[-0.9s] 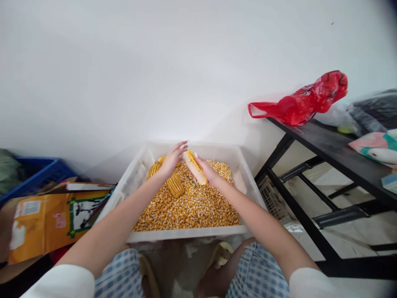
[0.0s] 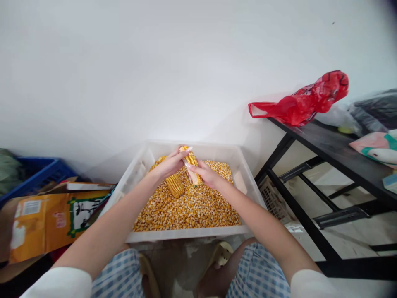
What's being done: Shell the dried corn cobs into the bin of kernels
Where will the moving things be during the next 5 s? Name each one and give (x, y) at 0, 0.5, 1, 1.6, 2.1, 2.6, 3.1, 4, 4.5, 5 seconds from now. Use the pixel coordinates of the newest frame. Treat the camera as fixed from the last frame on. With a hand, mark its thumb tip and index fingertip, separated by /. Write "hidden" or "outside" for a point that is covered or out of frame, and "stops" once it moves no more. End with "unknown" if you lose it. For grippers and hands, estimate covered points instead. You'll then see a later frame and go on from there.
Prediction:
partly shelled corn cob: (191, 166) (193, 166) (195, 170) (196, 168) (196, 173) (191, 170) (192, 169) (194, 170) stops
left hand: (190, 151)/(191, 151) (188, 153)/(192, 148) (190, 151)/(190, 157) (187, 151)/(194, 150) (190, 150)/(199, 152) (190, 151)/(190, 153) (190, 155)/(188, 148) (188, 160)/(191, 146) (192, 155)/(195, 155) (189, 149)/(197, 153)

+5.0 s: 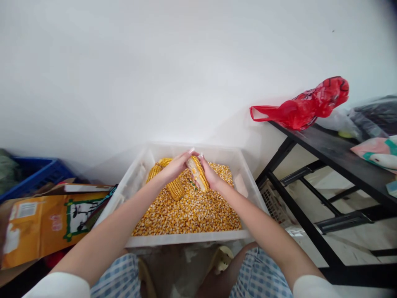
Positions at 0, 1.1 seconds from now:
left hand: (191, 152)/(199, 155) (186, 149)/(190, 157)
right hand: (205, 156)/(188, 168) (197, 161)/(184, 167)

